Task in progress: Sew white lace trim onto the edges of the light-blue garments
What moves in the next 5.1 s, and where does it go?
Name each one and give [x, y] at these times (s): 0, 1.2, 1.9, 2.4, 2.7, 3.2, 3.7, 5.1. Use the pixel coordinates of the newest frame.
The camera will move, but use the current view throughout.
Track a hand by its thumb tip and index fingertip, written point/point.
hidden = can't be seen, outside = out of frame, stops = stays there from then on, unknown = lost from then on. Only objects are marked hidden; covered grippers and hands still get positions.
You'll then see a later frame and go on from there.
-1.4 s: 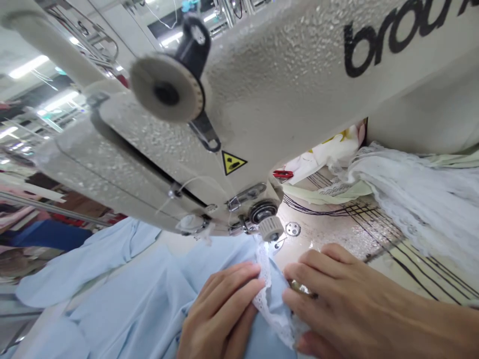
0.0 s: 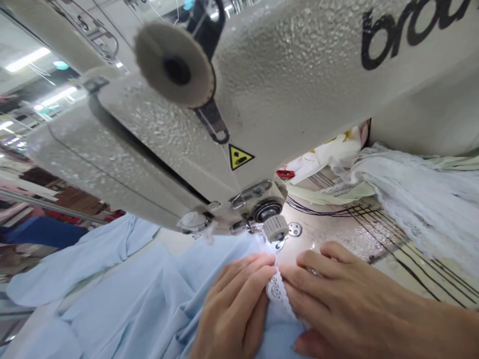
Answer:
light-blue garment: [165, 304] [155, 307] [162, 296] [164, 299] [161, 302] [164, 302] [162, 299] [155, 311]
white lace strip: [277, 287] [257, 293] [267, 295] [271, 287] [268, 281] [275, 284] [276, 270] [271, 264]
left hand: [261, 288]/[279, 274] [248, 295]/[260, 275] [252, 298]/[269, 281] [260, 288]/[273, 270] [259, 281]/[272, 266] [262, 288]/[278, 277] [263, 293]/[278, 283] [263, 281]/[274, 275]
right hand: [289, 339]/[289, 294] [286, 305]/[283, 290] [286, 320]/[283, 293] [283, 310]/[285, 284] [292, 307]/[289, 305] [302, 299]/[292, 302] [296, 304]/[288, 303] [305, 303]/[287, 307]

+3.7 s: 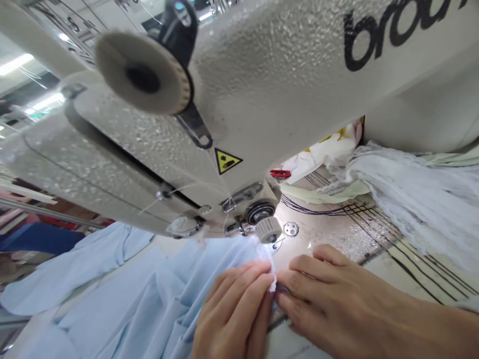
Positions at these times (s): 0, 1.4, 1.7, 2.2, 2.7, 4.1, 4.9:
light-blue garment: [157, 304] [150, 316] [156, 311] [154, 307] [152, 311] [140, 316] [129, 339]
white lace strip: [272, 271] [267, 265] [269, 263] [268, 258] [267, 257] hidden hidden
left hand: [260, 294]/[274, 284] [260, 282]/[271, 276] [263, 279]/[275, 274] [258, 269]/[269, 263] [259, 276]/[271, 267] [256, 263]/[268, 257] [251, 257]/[260, 246]
right hand: [292, 304]/[285, 304] [301, 304]/[284, 308] [303, 299]/[288, 309] [290, 297]/[279, 292] [290, 299]/[285, 297] [284, 288]/[272, 264] [282, 294]/[275, 269]

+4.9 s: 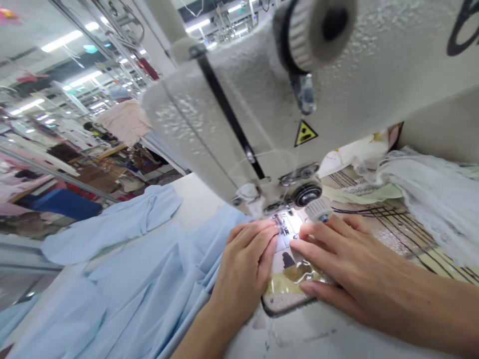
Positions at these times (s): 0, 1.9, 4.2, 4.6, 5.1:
light-blue garment: [168, 289] [182, 276] [193, 279] [189, 276] [183, 266]
white lace strip: hidden [294, 280] [303, 274] [304, 271] [294, 243]
left hand: [274, 240]/[283, 232] [268, 285]/[283, 258] unknown
right hand: [305, 277]/[298, 255] [303, 289]/[289, 270] [300, 283]/[297, 259] [300, 283]/[298, 259] [301, 278]/[299, 259]

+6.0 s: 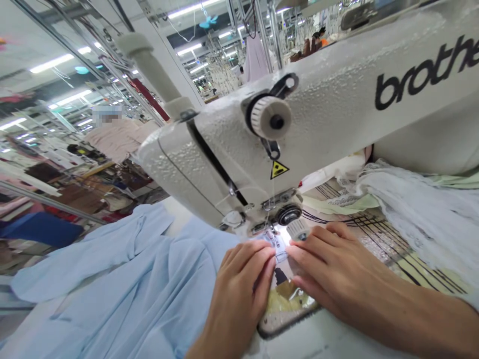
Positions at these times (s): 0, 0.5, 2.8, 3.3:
light-blue garment: [168, 297] [170, 297] outside outside
left hand: [271, 263]/[280, 255] [270, 260]/[279, 255] outside outside

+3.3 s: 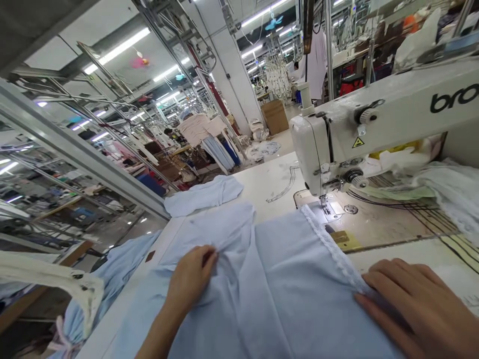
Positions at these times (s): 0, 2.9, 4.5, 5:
light-blue garment: [243, 289] [276, 227] [273, 225] [280, 220]
left hand: [216, 252]/[214, 251] [337, 235]/[332, 224] [331, 229]/[329, 228] [334, 233]/[334, 238]
right hand: [366, 301]/[366, 294] [350, 236]/[339, 239] [350, 218]/[343, 222] [347, 231]/[342, 238]

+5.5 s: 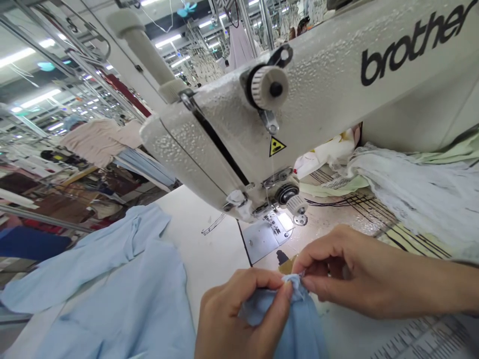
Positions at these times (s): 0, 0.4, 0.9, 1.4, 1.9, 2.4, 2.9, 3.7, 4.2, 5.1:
light-blue garment: [187, 321] [189, 319] [186, 320] [187, 320] [188, 315] [194, 306] [190, 298] [186, 298] [185, 292] [202, 274]
right hand: [305, 288]/[303, 302] [304, 285]/[299, 299] [302, 293]/[301, 293] [297, 279]/[300, 291] [298, 272]/[303, 287] [292, 238]/[295, 247] [287, 225]/[296, 229] [283, 222]/[293, 230] [280, 222]/[292, 230] [304, 259]/[310, 263]

